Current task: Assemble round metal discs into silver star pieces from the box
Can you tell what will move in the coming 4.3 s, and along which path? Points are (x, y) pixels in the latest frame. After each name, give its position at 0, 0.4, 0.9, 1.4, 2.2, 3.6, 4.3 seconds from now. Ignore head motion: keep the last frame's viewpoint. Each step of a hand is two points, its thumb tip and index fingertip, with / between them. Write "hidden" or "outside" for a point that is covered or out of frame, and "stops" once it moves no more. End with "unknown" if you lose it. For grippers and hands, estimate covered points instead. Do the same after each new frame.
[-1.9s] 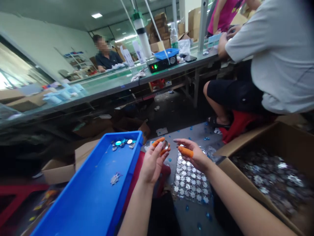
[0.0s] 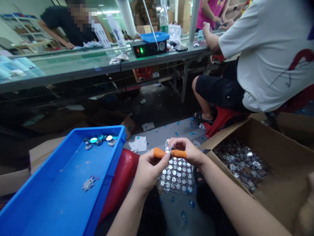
round metal disc: (169, 151) (169, 152) (171, 152) (166, 146) (167, 145) (164, 158) (149, 181)
left hand: (170, 155)/(168, 161) (170, 156)/(168, 161) (171, 155)/(170, 157) (162, 149)/(162, 149) (160, 146)/(158, 146) unknown
right hand: (171, 156)/(171, 151) (171, 157)/(172, 153) (173, 156)/(173, 154) (169, 147)/(169, 144) (170, 149)/(171, 148) (170, 163)/(167, 161) (151, 187)/(151, 183)

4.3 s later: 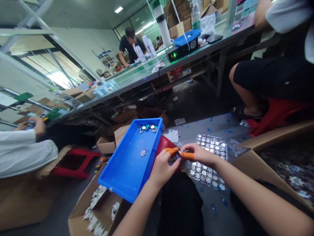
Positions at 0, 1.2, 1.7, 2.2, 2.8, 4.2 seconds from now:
round metal disc: (179, 153) hidden hidden hidden (195, 127) (203, 133)
silver star piece: (143, 153) (143, 153) (144, 152) (144, 153) (191, 128) (201, 134)
left hand: (179, 159)/(178, 150) (143, 155)/(144, 151) (144, 154)/(144, 153) (144, 156)/(147, 148) (193, 134)/(190, 119) (200, 135)/(201, 134)
right hand: (180, 155)/(180, 156) (180, 149)/(178, 146) (180, 150)/(178, 148) (180, 149)/(179, 147) (198, 132)/(193, 126) (204, 137)/(202, 132)

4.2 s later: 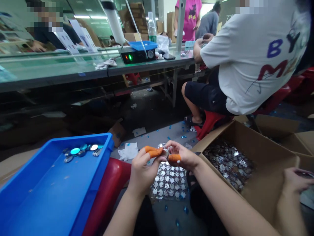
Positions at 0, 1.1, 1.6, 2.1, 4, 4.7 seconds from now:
silver star piece: (164, 154) (181, 144) (180, 147) hidden hidden hidden
round metal disc: hidden hidden hidden hidden (78, 154) (154, 137)
right hand: (168, 159)/(165, 150) (180, 142)/(182, 142) (180, 147)/(182, 145) (188, 155)/(187, 154) (82, 155)/(87, 153) (156, 141)/(156, 140)

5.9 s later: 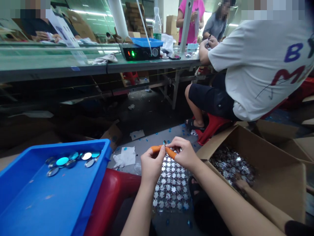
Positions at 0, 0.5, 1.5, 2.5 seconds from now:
round metal disc: (165, 144) (163, 144) (168, 144) (169, 149)
right hand: (166, 149)/(164, 149) (166, 149)/(163, 148) (168, 151)/(170, 146) (170, 156)/(171, 152)

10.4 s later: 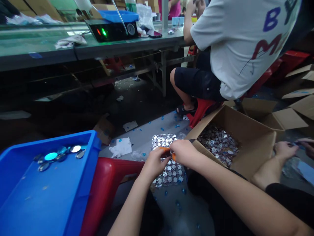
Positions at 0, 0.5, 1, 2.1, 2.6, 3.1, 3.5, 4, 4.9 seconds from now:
round metal disc: hidden (162, 140) (161, 139) (161, 146) (165, 133) (163, 131) (158, 131) (154, 134) (155, 134)
silver star piece: (184, 134) (164, 138) (162, 139) (162, 146) (165, 135) (163, 133) (158, 134) (155, 137) (156, 137)
left hand: (170, 157)/(173, 150) (163, 145)/(160, 136) (161, 143)/(158, 136) (160, 148)/(159, 144) (155, 144)/(151, 135) (154, 142)/(152, 137) (152, 138)/(157, 137) (150, 139)/(153, 141) (151, 140)/(154, 141)
right hand: (173, 154)/(173, 153) (166, 145)/(163, 134) (163, 145)/(159, 138) (164, 152)/(160, 144) (170, 135)/(164, 129) (168, 129)/(160, 132) (162, 136)/(160, 129) (157, 138)/(157, 131) (159, 138)/(157, 132)

